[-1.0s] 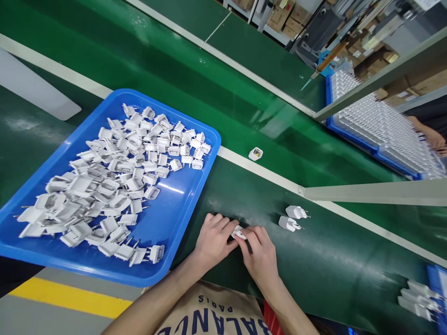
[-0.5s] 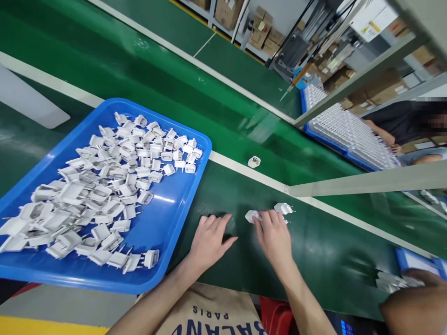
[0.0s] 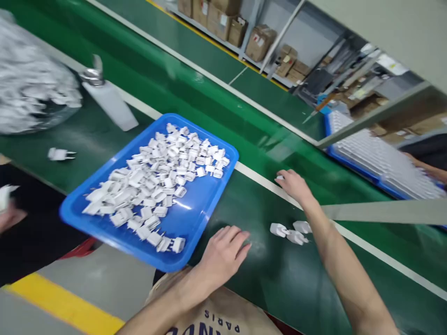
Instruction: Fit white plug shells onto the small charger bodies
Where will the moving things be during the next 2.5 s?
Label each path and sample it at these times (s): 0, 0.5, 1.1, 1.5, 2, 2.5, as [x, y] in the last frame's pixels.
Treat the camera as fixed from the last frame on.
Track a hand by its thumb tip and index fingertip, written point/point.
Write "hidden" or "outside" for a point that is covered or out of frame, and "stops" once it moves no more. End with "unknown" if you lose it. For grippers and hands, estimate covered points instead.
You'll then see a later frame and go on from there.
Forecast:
white charger body with circuit inside: [280, 178] [248, 229] [253, 229] [251, 232] stops
white two-pin plug shell: [178, 245] [181, 240] [263, 241] [251, 231] [250, 235] [248, 235]
left hand: [240, 237]/[242, 233] [174, 239]/[181, 231] [252, 243]/[252, 222] [246, 233]/[250, 227] stops
right hand: [275, 177]/[274, 176] [255, 234]/[250, 218] [265, 245]/[265, 234] [253, 233]/[254, 227] [254, 232]/[247, 229] [254, 232]/[246, 231]

